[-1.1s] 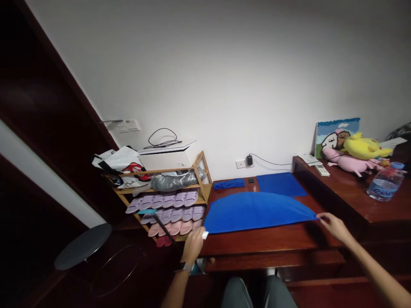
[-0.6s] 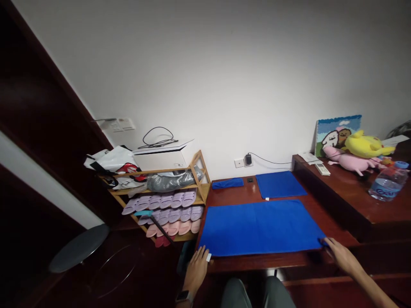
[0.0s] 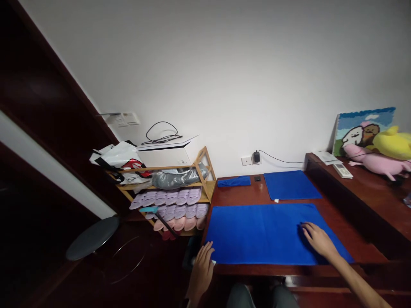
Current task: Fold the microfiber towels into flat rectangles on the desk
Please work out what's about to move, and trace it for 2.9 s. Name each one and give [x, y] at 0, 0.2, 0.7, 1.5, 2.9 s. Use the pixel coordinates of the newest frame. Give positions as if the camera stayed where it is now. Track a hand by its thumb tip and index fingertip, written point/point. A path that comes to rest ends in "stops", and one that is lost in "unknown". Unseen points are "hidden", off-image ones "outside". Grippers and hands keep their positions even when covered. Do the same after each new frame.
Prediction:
left hand: [208, 260]/[216, 249] [218, 229]/[222, 225] [222, 216]/[223, 208] [223, 212]/[221, 205] [222, 212]/[219, 205]
right hand: [304, 229]/[300, 227] [278, 215]/[276, 209] [261, 212]/[261, 204] [307, 211]/[311, 204] [304, 209]/[310, 203]

